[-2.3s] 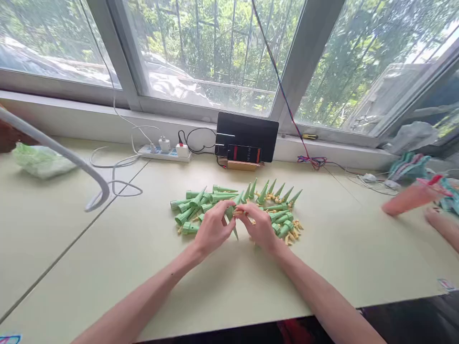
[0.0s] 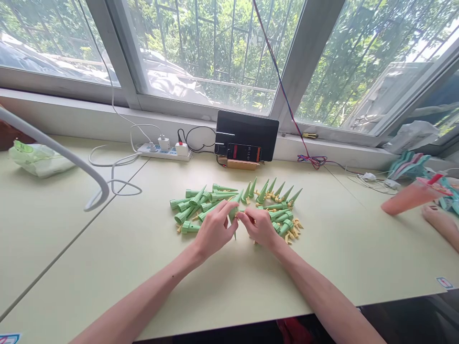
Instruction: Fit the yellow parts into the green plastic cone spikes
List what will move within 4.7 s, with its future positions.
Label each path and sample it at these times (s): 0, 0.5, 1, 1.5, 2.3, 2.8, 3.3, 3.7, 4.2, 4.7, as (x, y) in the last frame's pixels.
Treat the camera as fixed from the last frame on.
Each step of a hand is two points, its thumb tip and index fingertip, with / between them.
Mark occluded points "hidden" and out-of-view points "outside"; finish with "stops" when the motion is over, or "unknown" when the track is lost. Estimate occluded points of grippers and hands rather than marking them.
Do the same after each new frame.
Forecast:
right hand: (239, 213)/(252, 226) (237, 217)/(252, 229) (239, 216)/(238, 214) (239, 215)/(248, 226) (238, 216)/(242, 222) (240, 214)/(250, 226) (239, 215)/(236, 216) (240, 215)/(249, 227) (238, 216)/(238, 214) (241, 214)/(240, 219)

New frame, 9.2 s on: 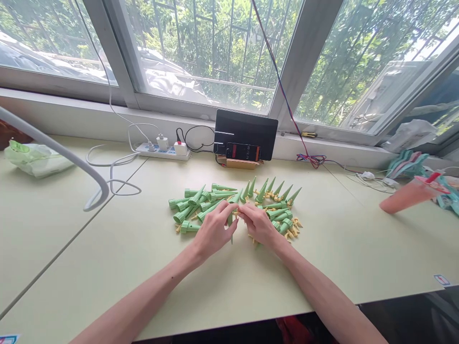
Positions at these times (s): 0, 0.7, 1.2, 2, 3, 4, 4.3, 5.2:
green plastic cone spike: (230, 220) (229, 217) (229, 217) (230, 220) (230, 215) (229, 212) (236, 215) (243, 217)
small yellow plastic valve: (237, 213) (237, 210) (236, 212) (236, 213) (236, 210) (232, 205) hidden hidden
left hand: (235, 218)/(241, 211) (234, 215)/(239, 207) (236, 217)/(240, 208) (236, 218)/(240, 212) (236, 213)/(236, 204) (233, 202)/(229, 205) (235, 211)/(235, 210) (230, 220)/(239, 215)
right hand: (242, 213)/(238, 219) (239, 212)/(236, 213) (240, 213)/(239, 215) (241, 213)/(239, 218) (244, 207)/(239, 207) (236, 217)/(231, 216) (246, 213)/(240, 215) (254, 210)/(250, 217)

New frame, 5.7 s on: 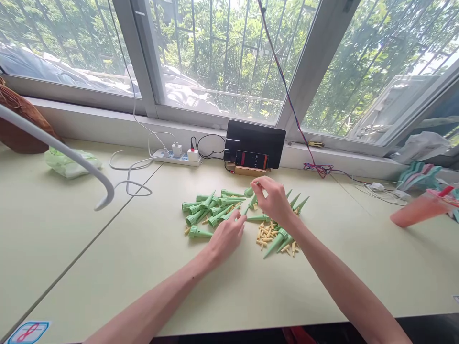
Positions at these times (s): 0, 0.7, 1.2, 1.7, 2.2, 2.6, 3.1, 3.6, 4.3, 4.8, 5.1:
small yellow plastic valve: hidden hidden hidden hidden hidden hidden hidden (255, 230) (251, 228) (251, 217) (254, 214)
left hand: (240, 225)/(246, 224) (244, 225)/(247, 225) (242, 227)/(245, 222) (240, 224)/(244, 218) (244, 215)/(241, 215) (247, 217)/(236, 220) (241, 212)/(238, 211) (241, 212)/(237, 221) (243, 210)/(238, 218) (242, 210)/(239, 217) (245, 211)/(242, 217)
right hand: (254, 184)/(252, 189) (250, 183)/(250, 188) (254, 185)/(254, 191) (251, 180)/(249, 181) (266, 207)/(261, 206) (267, 206)/(263, 206) (258, 214)/(256, 217) (252, 237)/(254, 234) (254, 231)/(251, 232) (253, 219)/(252, 223) (258, 214)/(256, 215)

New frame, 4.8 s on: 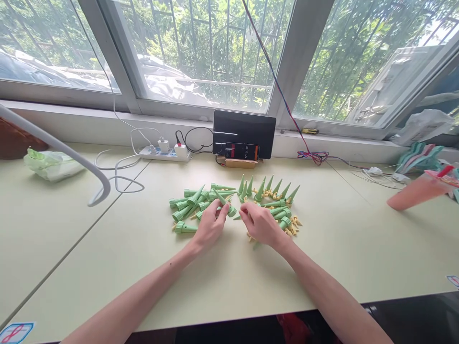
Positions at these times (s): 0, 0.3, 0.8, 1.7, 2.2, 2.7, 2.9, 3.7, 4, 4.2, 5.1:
left hand: (231, 205)/(229, 211) (233, 206)/(232, 211) (235, 207)/(235, 211) (235, 207)/(230, 215) (235, 209)/(233, 214) (235, 210)/(235, 214) (234, 211)/(235, 209) (238, 214)/(238, 213) (237, 216)/(241, 212) (237, 216)/(241, 212) (234, 208)/(234, 205)
right hand: (243, 212)/(242, 217) (246, 208)/(244, 209) (244, 208)/(243, 210) (244, 208)/(242, 210) (243, 208)/(245, 215) (243, 209)/(248, 220) (242, 209)/(242, 217) (240, 211)/(239, 215) (241, 211)/(241, 212) (241, 212)/(241, 213) (239, 213)/(235, 210)

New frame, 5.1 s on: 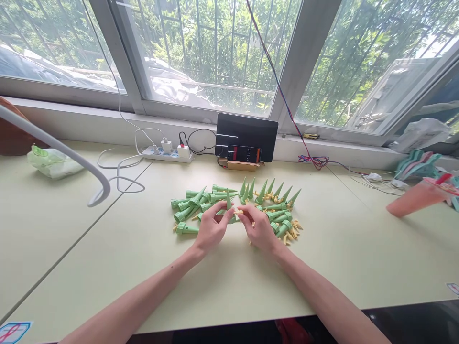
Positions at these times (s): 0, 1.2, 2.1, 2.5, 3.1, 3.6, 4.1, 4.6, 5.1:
green plastic cone spike: (229, 204) (235, 210) (233, 213) (235, 214) (239, 209) (236, 215) (238, 206) stops
left hand: (236, 209)/(235, 207) (230, 205)/(231, 199) (234, 206)/(235, 205) (236, 211)/(237, 201) (237, 215)/(240, 202) (233, 208)/(239, 214) (239, 215)/(238, 200) (240, 218)/(242, 201) (239, 217)/(241, 203)
right hand: (240, 215)/(236, 212) (245, 210)/(245, 219) (244, 212)/(238, 211) (245, 212)/(245, 222) (247, 209)/(248, 221) (246, 211)/(247, 222) (248, 209)/(249, 222) stops

